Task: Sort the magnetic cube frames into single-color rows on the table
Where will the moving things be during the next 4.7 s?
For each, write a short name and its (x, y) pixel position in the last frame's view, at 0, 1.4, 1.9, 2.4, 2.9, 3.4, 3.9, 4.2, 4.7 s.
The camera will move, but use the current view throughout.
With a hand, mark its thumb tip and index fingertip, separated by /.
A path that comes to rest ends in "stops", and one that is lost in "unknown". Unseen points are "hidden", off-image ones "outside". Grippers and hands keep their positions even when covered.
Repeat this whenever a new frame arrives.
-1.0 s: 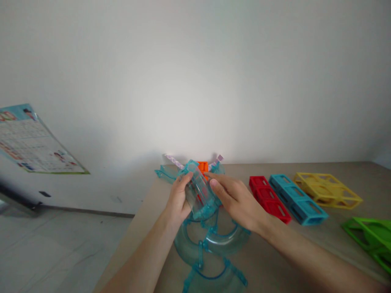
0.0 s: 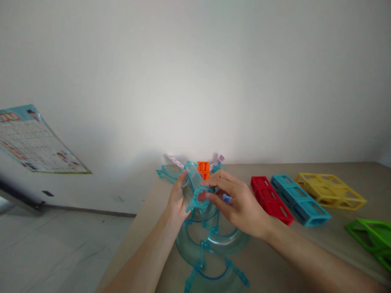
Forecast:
stack of clear blue straight track pieces: (195, 188) (175, 190) (177, 196) (188, 202) (197, 214) (202, 219) (208, 224) (206, 222) (206, 225)
clear blue straight track piece: hidden (214, 207) (214, 207) (229, 200) (227, 199) (231, 205) (229, 210) (231, 207) (255, 203)
left hand: (189, 171)/(197, 173) (167, 173)/(170, 168) (172, 177)/(178, 173) (186, 182)/(189, 180) (198, 191)/(198, 185) (203, 196)/(201, 188) (207, 199)/(204, 190) stops
right hand: (209, 194)/(199, 186) (243, 207)/(236, 204) (218, 224)/(211, 223) (231, 210)/(235, 210) (243, 216)/(250, 227) (233, 234)/(226, 213) (238, 222)/(226, 205) (237, 214)/(229, 201) (248, 202)/(242, 201)

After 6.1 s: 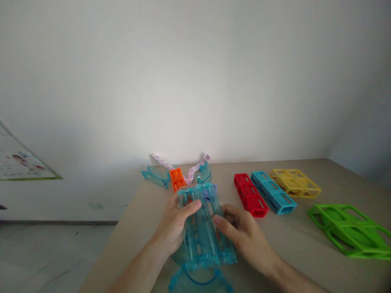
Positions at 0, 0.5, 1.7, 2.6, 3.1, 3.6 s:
stack of clear blue straight track pieces: (199, 227) (189, 206) (143, 184) (132, 185) stops
clear blue square frame: hidden hidden hidden outside (257, 250) (240, 252)
left hand: (202, 200)/(197, 190) (183, 187)/(179, 179) (132, 176)/(133, 174) (122, 177)/(123, 174) unknown
right hand: (212, 216)/(218, 229) (219, 212)/(216, 213) (232, 226)/(215, 219) outside/(246, 292) (249, 264)/(242, 224) (182, 205)/(188, 182)

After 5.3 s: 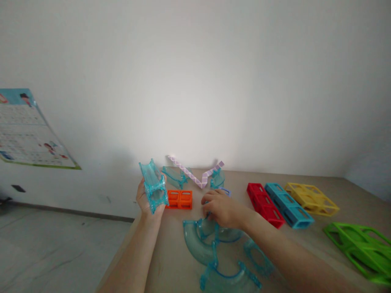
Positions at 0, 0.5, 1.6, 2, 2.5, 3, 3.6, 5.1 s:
stack of clear blue straight track pieces: hidden (157, 187) (191, 182) (195, 182) (269, 219) (330, 269) (333, 264) (312, 248)
clear blue curved track piece: (208, 225) (201, 201) (201, 214) stops
right hand: (212, 217)/(205, 220) (210, 198)/(206, 200) (199, 194)/(205, 176) (205, 195)/(209, 175) (291, 245)/(291, 210) outside/(354, 256) (357, 270)/(354, 253) (350, 270)/(345, 229)

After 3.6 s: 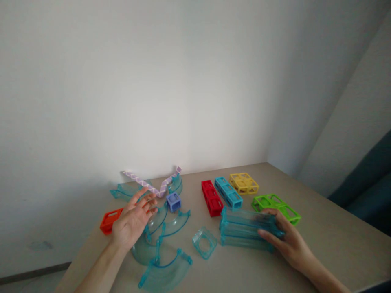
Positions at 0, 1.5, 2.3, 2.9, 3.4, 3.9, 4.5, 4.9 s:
stack of clear blue straight track pieces: (250, 229) (238, 222) (235, 217) stops
clear blue square frame: (205, 243) (205, 243) (205, 243) (205, 243) (156, 227) (136, 198) hidden hidden
clear blue curved track piece: (166, 273) (166, 273) (166, 273) (166, 273) (166, 273) (156, 276) (172, 237) (172, 225)
clear blue curved track piece: (156, 221) (156, 221) (156, 221) (156, 221) (156, 221) (156, 221) (161, 218) (153, 205)
left hand: (139, 204)/(147, 188) (221, 231)/(215, 206) (220, 232)/(213, 201) (173, 210)/(176, 204) (158, 227)/(163, 221) (137, 202)/(133, 194) (160, 233)/(162, 232) (145, 205)/(145, 211)
right hand: (260, 227)/(261, 215) (257, 229)/(256, 200) (260, 223)/(262, 203) (232, 261)/(219, 249) (166, 236)/(163, 239) outside/(152, 271) (175, 217)/(170, 233) (176, 209)/(175, 219)

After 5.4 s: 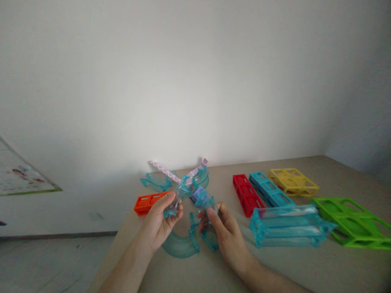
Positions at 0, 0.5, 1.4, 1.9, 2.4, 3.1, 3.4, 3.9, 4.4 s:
clear blue curved track piece: (209, 224) (208, 223) (211, 220) (204, 225) (206, 225) (206, 229) (207, 230) (209, 236) (211, 242)
clear blue curved track piece: (178, 196) (196, 214) (188, 223) (191, 223) (194, 225) (197, 229) (196, 230) (199, 236) (201, 244)
left hand: (175, 195)/(176, 196) (204, 216)/(205, 206) (196, 219)/(201, 216) (203, 224)/(205, 217) (204, 227)/(208, 212) (206, 238)/(210, 224) (206, 240)/(208, 229) (206, 235)/(211, 227) (204, 234)/(207, 239)
right hand: (209, 207)/(205, 215) (211, 217)/(204, 203) (218, 205)/(209, 198) (200, 223)/(195, 204) (202, 225)/(200, 225) (201, 229)/(200, 229) (202, 227)/(201, 229) stops

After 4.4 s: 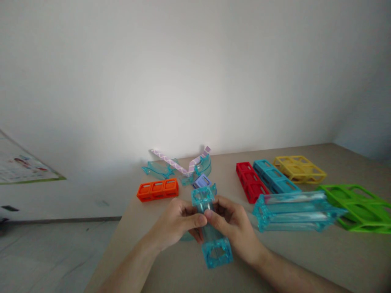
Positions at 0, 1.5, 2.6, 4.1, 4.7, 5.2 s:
clear blue curved track piece: (216, 227) (219, 235) (219, 208) (212, 220) (212, 216) (200, 206)
clear blue curved track piece: (205, 228) (185, 211) (204, 217) (199, 220) (197, 218) (191, 213)
left hand: (209, 219)/(211, 224) (188, 195)/(196, 196) (196, 197)/(198, 205) (200, 201)/(198, 204) (197, 199)/(196, 203) (183, 193)/(184, 187)
right hand: (205, 210)/(205, 214) (204, 213)/(204, 211) (217, 197)/(214, 195) (208, 204)/(196, 194) (209, 203)/(199, 194) (217, 197)/(206, 187)

